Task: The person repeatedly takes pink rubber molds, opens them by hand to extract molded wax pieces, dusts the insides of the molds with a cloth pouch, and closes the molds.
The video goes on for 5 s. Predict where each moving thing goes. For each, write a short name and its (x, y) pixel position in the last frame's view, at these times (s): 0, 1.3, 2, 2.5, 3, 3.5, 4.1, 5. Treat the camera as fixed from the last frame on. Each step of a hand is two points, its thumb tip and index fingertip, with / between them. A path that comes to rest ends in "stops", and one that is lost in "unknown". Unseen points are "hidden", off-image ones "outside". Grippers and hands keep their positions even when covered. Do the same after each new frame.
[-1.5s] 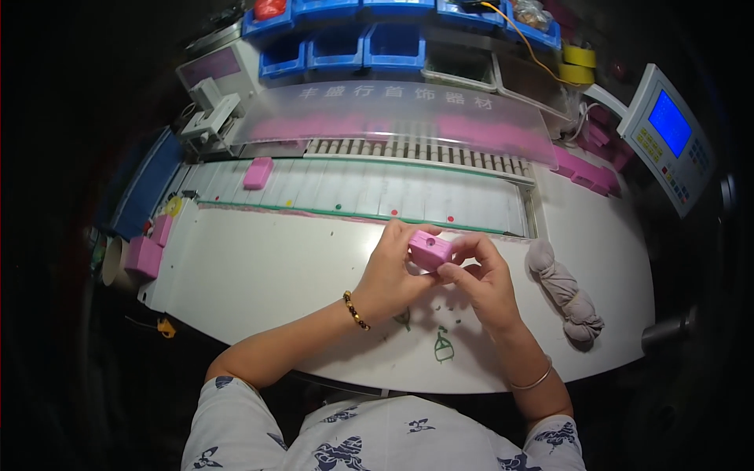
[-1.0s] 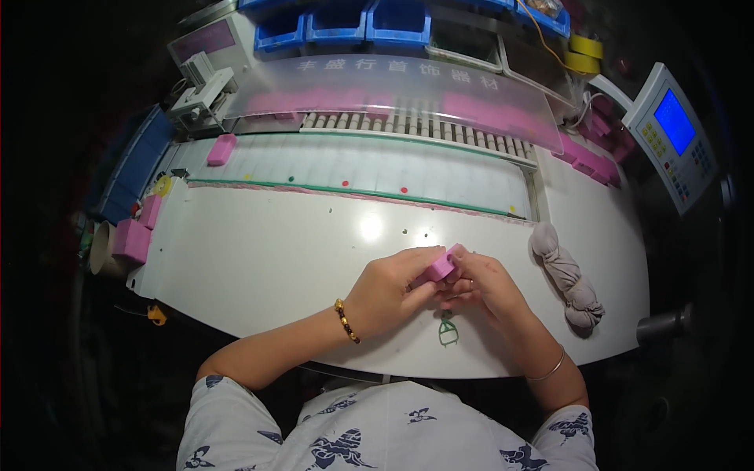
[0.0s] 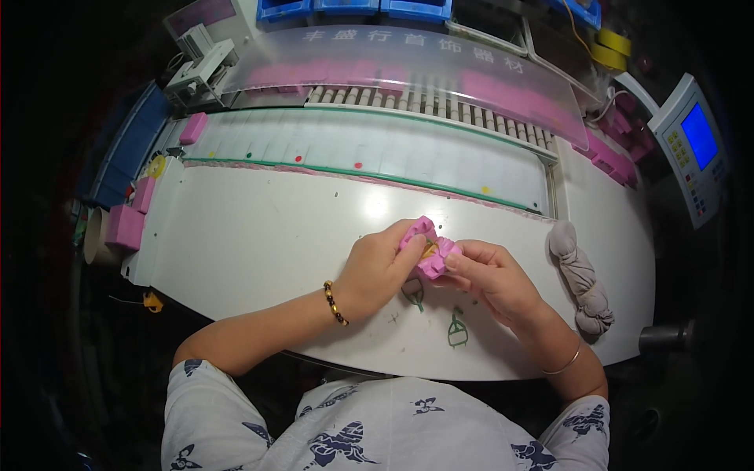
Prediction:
pink rubber mold: (429, 248) (440, 248) (458, 297) (464, 293) (555, 154) (473, 238) (474, 289) (509, 276)
grey cloth pouch: (580, 279) (580, 279) (580, 279) (580, 279) (580, 279) (571, 267) (572, 265) (582, 290)
green wax piece: (429, 248) (445, 222) (481, 219) (489, 222) hidden hidden hidden hidden
left hand: (419, 240)/(422, 237) (441, 172)/(451, 201) (477, 235)/(476, 235) (479, 243)/(473, 247) (554, 100)/(547, 122) (457, 165)/(484, 189) (479, 199)/(489, 189) (480, 245)/(468, 224)
right hand: (452, 254)/(433, 263) (459, 224)/(467, 205) (494, 252)/(495, 245) (503, 265)/(509, 268) (553, 264)/(561, 252) (570, 268)/(572, 222) (546, 289)/(536, 247) (492, 280)/(507, 228)

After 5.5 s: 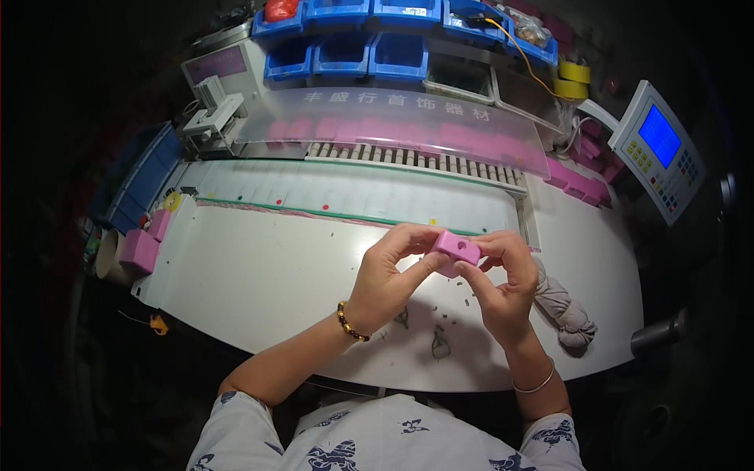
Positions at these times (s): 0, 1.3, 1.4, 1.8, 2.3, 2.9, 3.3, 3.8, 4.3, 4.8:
pink rubber mold: (455, 252) (209, 166) stops
pink rubber mold: hidden hidden hidden (449, 229) (433, 262) (432, 271) (428, 270) (430, 273) (434, 250) (421, 268)
green wax piece: hidden hidden hidden hidden hidden hidden (425, 266) (423, 265) (423, 228) (429, 252)
left hand: (445, 262)/(440, 233) (439, 160)/(433, 131) (438, 160)/(433, 132) (453, 255)/(458, 201) (428, 282)/(422, 259) (438, 290)/(419, 268) (423, 258)/(421, 255) (416, 256)/(418, 263) (404, 198)/(428, 215) (419, 215)/(427, 234)
right hand: (461, 261)/(473, 252) (463, 262)/(462, 250) (460, 263)/(459, 253) (469, 251)/(473, 235) (443, 266)/(443, 263) (451, 266)/(443, 281) (448, 274)/(438, 283) (454, 281)/(446, 291) (464, 279)/(451, 286) (441, 256)/(448, 245)

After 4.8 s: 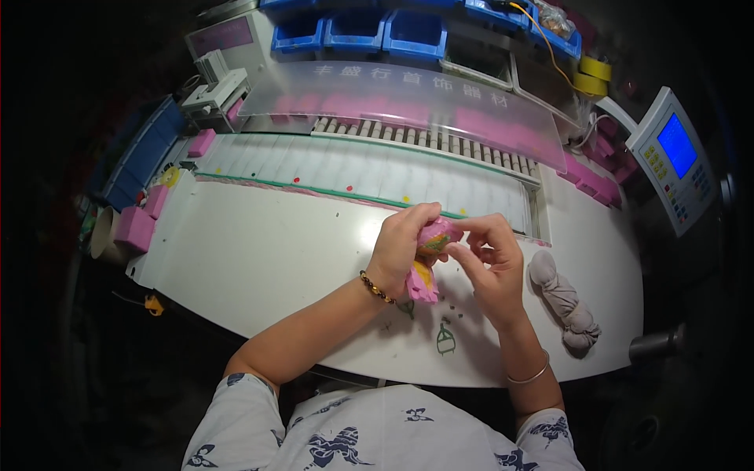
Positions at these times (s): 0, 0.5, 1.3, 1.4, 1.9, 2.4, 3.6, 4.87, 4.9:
pink rubber mold: (429, 257) (426, 278) (442, 228) (501, 122) (485, 229) (461, 287) (468, 245) (204, 146) (204, 146)
grey cloth pouch: (563, 300) (563, 300) (563, 300) (563, 300) (551, 290) (487, 292) (563, 300) stops
green wax piece: (438, 240) (475, 235) hidden hidden hidden hidden hidden hidden hidden
left hand: (429, 200)/(437, 220) (442, 216)/(454, 239) (470, 219)/(462, 223) (512, 125)/(504, 142) (484, 180)/(493, 209) (461, 213)/(481, 212) (455, 252)/(449, 223) (431, 132)/(427, 108) (431, 133)/(428, 109)
right hand: (451, 245)/(459, 234) (484, 253)/(489, 248) (511, 266)/(513, 265) (525, 264)/(527, 258) (545, 298)/(542, 258) (499, 306)/(476, 271) (477, 248)/(488, 235) (472, 249)/(471, 236) (471, 250)/(470, 237)

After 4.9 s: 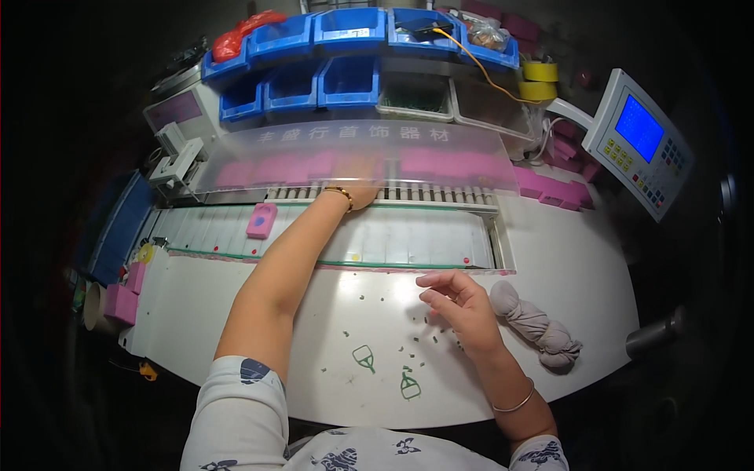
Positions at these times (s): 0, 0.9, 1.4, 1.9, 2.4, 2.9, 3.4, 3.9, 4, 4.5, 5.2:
pink rubber mold: hidden (392, 206) (405, 295) (402, 305) (388, 298) (395, 312) (366, 307) (378, 319) (365, 310) (379, 360) (467, 234)
green wax piece: hidden hidden hidden hidden (395, 291) (393, 292) (381, 275) (392, 303) (406, 288) (424, 297) hidden
left hand: (386, 179)/(380, 154) (403, 220)/(374, 189) (408, 307)/(406, 265) (404, 322)/(402, 297) (385, 279)/(393, 292) (383, 279)/(394, 288) (353, 238)/(393, 257) (378, 255)/(395, 280) (363, 246)/(388, 273) (416, 312)/(420, 316) (480, 174)/(484, 201)
right hand: (428, 296)/(426, 282) (431, 285)/(429, 275) (428, 289)/(423, 290) (424, 292)/(408, 305) (414, 296)/(399, 305) (437, 322)/(429, 330) (395, 340)/(403, 355) (409, 303)/(414, 297) (421, 301)/(427, 295) (423, 325)/(430, 322) (515, 312)/(516, 292)

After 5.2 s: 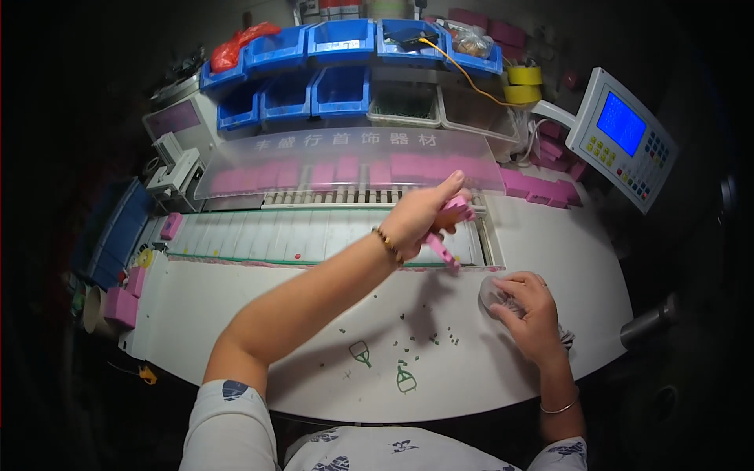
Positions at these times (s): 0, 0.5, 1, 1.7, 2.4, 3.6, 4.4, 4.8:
pink rubber mold: (448, 228) (396, 300) (399, 290) (391, 302) (386, 271) (222, 223) stops
grey cloth pouch: (514, 306) (521, 241) (457, 341) (540, 325) stops
green wax piece: (360, 352) (360, 352) (360, 352) (360, 352) (360, 352) (309, 330) hidden hidden
green wax piece: (405, 379) (405, 379) (405, 379) (405, 379) (405, 379) (321, 341) hidden hidden
workbench drawer: hidden hidden hidden hidden hidden (293, 423) (209, 399) (263, 414)
left hand: (460, 172)/(466, 198) (388, 246)/(420, 262) (381, 253)/(403, 243) (388, 283)/(384, 283) (388, 286)/(375, 261) (323, 447)/(322, 436) (305, 443)/(304, 433) (284, 426)/(286, 424)
right hand: (502, 304)/(501, 284) (511, 280)/(504, 238) (425, 356)/(400, 332) (456, 333)/(460, 297) (418, 294)/(423, 273) (317, 353)/(312, 286) (241, 435)/(216, 400) (313, 394)/(286, 354)

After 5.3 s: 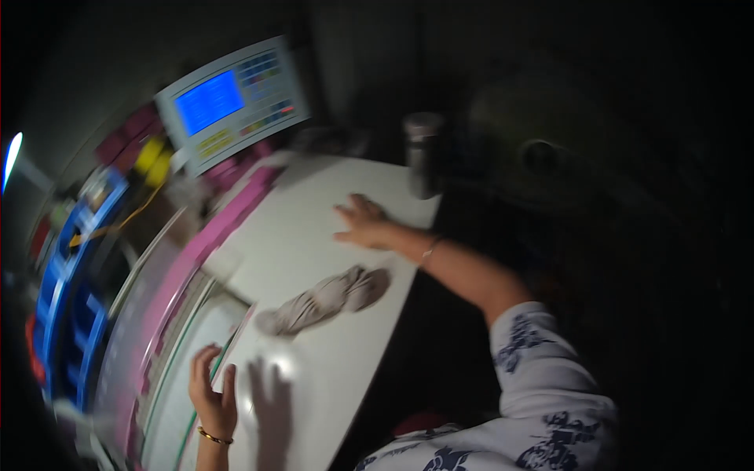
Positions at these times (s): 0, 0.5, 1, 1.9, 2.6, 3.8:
row of pink rubber molds: (236, 210) (236, 210) (238, 210) (256, 220) (251, 338) outside
left hand: (230, 368)/(218, 351) (219, 246)/(202, 229) (208, 251)/(195, 234) (266, 250)/(248, 240) (258, 384)/(229, 354) (273, 446)/(249, 424)
right hand: (331, 235)/(334, 204) (283, 222)/(291, 188) (254, 190)/(265, 160) (275, 185)/(277, 176) (274, 290)/(278, 263) (284, 435)/(237, 428)

